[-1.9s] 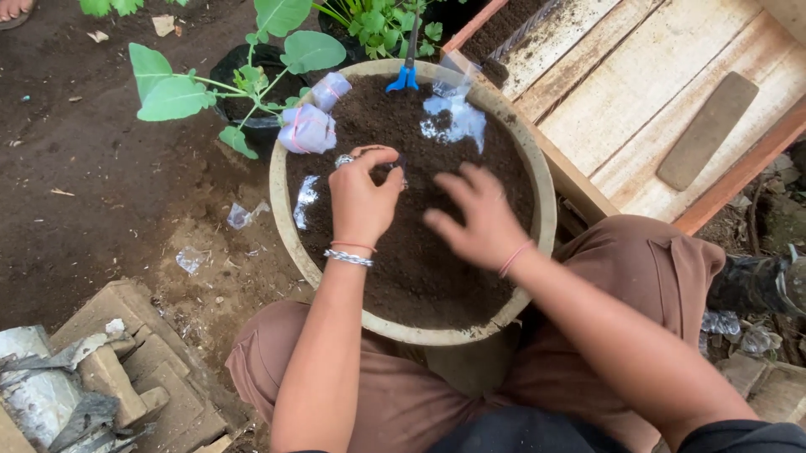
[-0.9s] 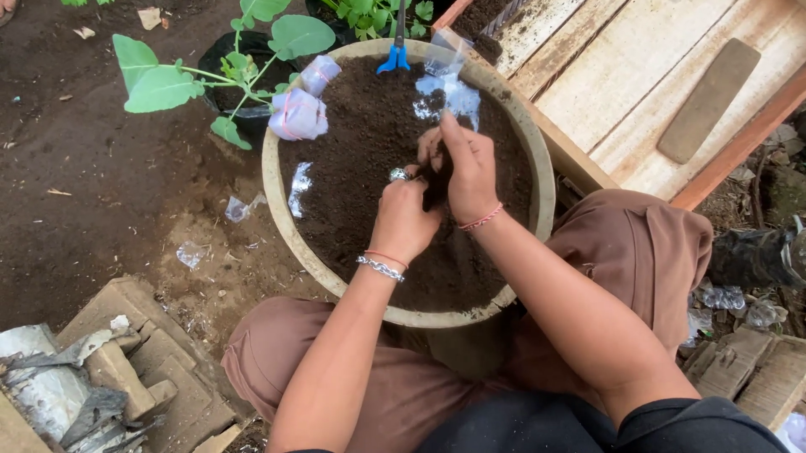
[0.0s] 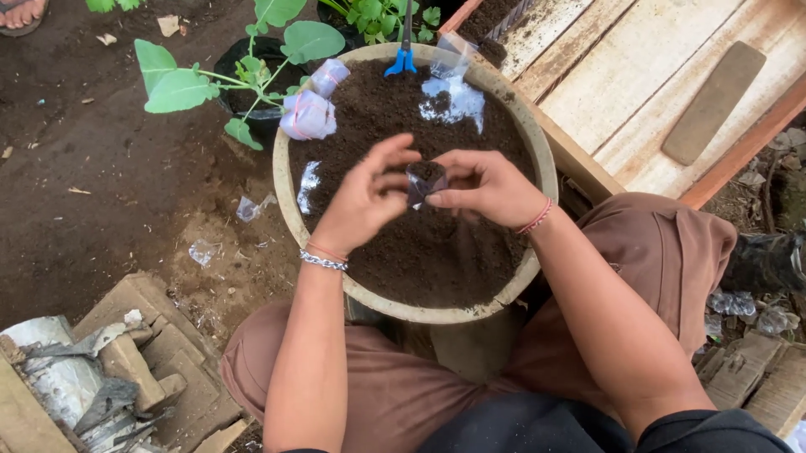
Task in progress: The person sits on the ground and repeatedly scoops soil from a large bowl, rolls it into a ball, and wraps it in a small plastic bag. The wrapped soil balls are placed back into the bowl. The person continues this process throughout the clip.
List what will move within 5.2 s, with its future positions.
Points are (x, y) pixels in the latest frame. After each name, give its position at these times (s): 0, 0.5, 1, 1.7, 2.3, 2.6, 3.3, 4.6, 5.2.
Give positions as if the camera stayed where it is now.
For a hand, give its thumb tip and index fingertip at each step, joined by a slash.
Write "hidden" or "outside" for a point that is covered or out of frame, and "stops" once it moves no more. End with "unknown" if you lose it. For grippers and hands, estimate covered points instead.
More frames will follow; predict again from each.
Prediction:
small clear plastic bag: (426, 182) (377, 177) (395, 194) (419, 200) (405, 177) (425, 129) (506, 37) hidden hidden
small clear plastic bag: (453, 55) (453, 55) (453, 55) (453, 55) (453, 55) (453, 55) (453, 55) (426, 47) (392, 123)
left hand: (409, 200)/(409, 138) (403, 179)/(397, 162) (419, 204)/(405, 184) (446, 221)/(437, 189) (429, 186)/(425, 159) (331, 117)/(355, 113) (426, 135)/(422, 128) (407, 123)/(386, 90) (395, 131)/(411, 139)
right hand: (434, 205)/(429, 179) (414, 226)/(426, 181) (451, 139)/(446, 153) (396, 117)/(390, 124) (408, 210)/(407, 193) (405, 150)/(403, 123) (510, 49)/(501, 39) (436, 47)/(435, 52) (400, 141)/(383, 94)

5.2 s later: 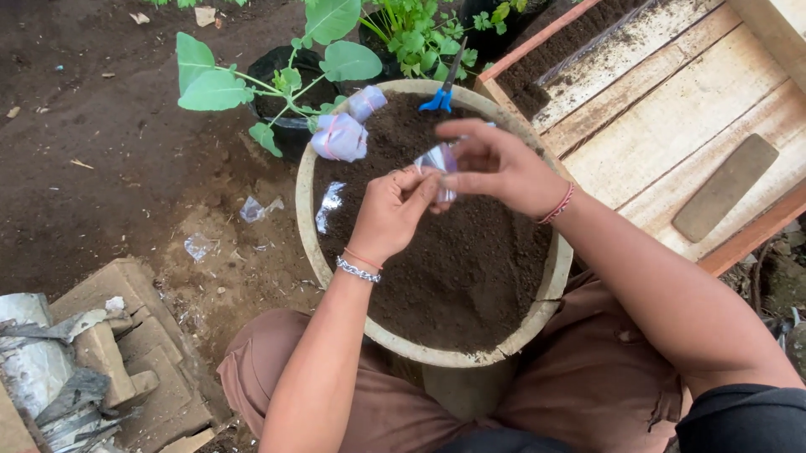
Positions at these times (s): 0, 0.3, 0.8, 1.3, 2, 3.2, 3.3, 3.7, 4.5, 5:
small clear plastic bag: (437, 169) (440, 188) (455, 180) (440, 166) (443, 171) (423, 215) (415, 213) (422, 200) (422, 219) (436, 283)
left hand: (438, 176)/(451, 185) (436, 193)/(433, 196) (434, 190)/(448, 191) (425, 174)/(417, 156) (426, 184)/(428, 157) (428, 222)/(422, 233) (422, 215)/(425, 203) (428, 206)/(428, 189) (427, 231)/(425, 230) (438, 283)/(470, 264)
right hand: (443, 187)/(431, 137) (438, 197)/(427, 159) (464, 164)/(444, 136) (450, 153)/(450, 128) (468, 129)/(459, 119) (428, 159)/(407, 180) (458, 147)/(442, 172) (409, 301)/(413, 266) (463, 159)/(434, 183) (437, 322)/(437, 299)

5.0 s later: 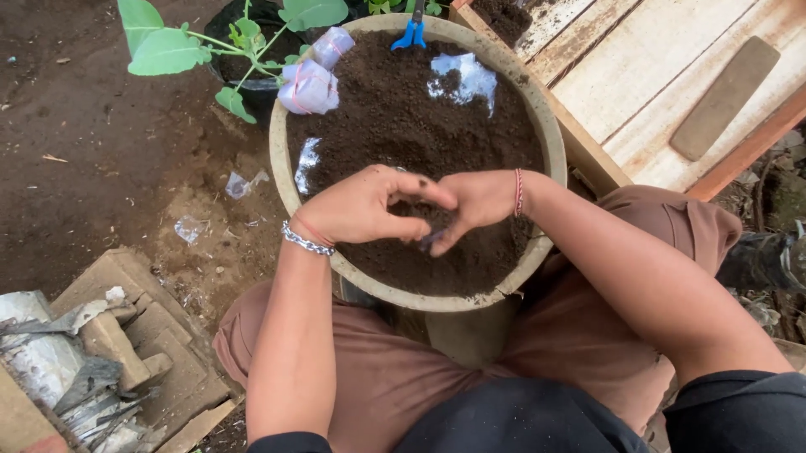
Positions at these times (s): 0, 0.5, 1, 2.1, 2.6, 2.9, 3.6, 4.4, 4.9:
small clear plastic bag: (424, 226) (428, 154) (394, 136) (544, 3) (538, 12) (539, 15) hidden hidden hidden
left hand: (424, 225)/(456, 201) (445, 180)/(432, 136) (423, 141)/(414, 120) (443, 128)/(434, 115) (449, 133)/(441, 117) (446, 139)/(439, 123) (421, 143)/(409, 120) (424, 152)/(412, 122) (415, 152)/(404, 123)
right hand: (430, 267)/(428, 246) (417, 171)/(422, 141) (423, 187)/(410, 155) (536, 18)/(537, 8) (535, 43)/outside (547, 43)/outside (452, 92)/(453, 65) (455, 79)/(436, 39) (470, 51)/(469, 30)

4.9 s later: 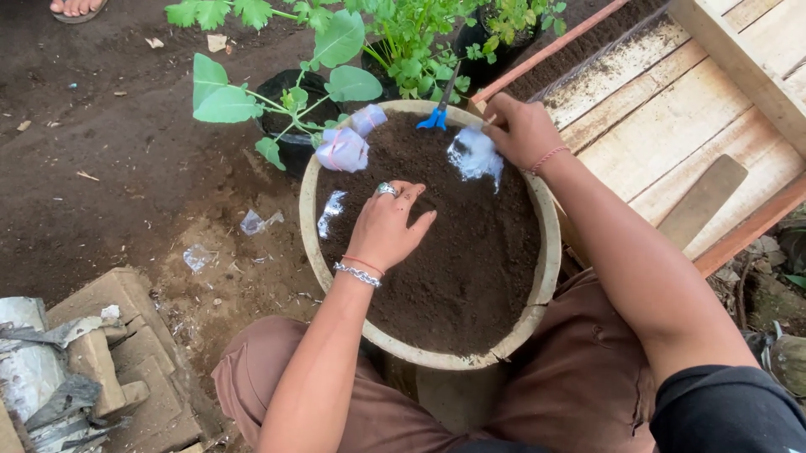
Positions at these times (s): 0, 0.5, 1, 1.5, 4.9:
small clear plastic bag: hidden (466, 145) (416, 150) (444, 174) hidden
left hand: (430, 214)/(422, 188) (461, 187)/(445, 176) (411, 161)/(418, 166) (438, 178)/(435, 182) unknown
right hand: (483, 136)/(484, 121) (481, 134)/(485, 133) (467, 140)/(470, 128) (446, 170)/(443, 161) unknown

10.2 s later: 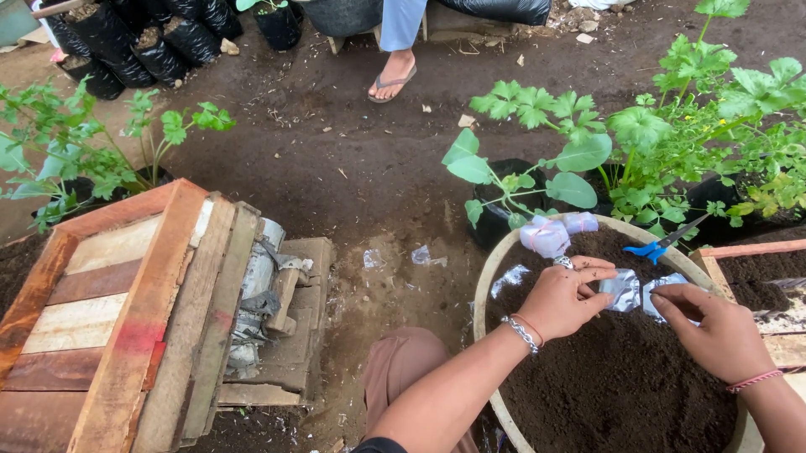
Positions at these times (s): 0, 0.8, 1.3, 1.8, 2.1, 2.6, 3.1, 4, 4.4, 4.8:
small clear plastic bag: (618, 291) (615, 288) (595, 252) (585, 244) (581, 254) (598, 271) (601, 271) (625, 351) (613, 365) (608, 333)
crumpled clear plastic bag: (664, 293) (663, 293) (685, 299) stops
left hand: (613, 296)/(617, 277) (605, 292)/(615, 275) (579, 260)/(584, 236) (574, 251)/(581, 233) (565, 260)/(578, 242) (579, 274)/(596, 260) (585, 274)/(602, 260) (617, 359)/(631, 346) (617, 384)/(624, 365) (605, 343)/(617, 330)
right hand: (657, 304)/(655, 299) (652, 304)/(649, 297) (635, 308)/(635, 288) (542, 365)/(544, 328) (509, 362)/(512, 350) (642, 420)/(654, 392) (558, 360)/(593, 325) (740, 335)/(702, 332) (712, 328)/(677, 321) (666, 351)/(692, 336)

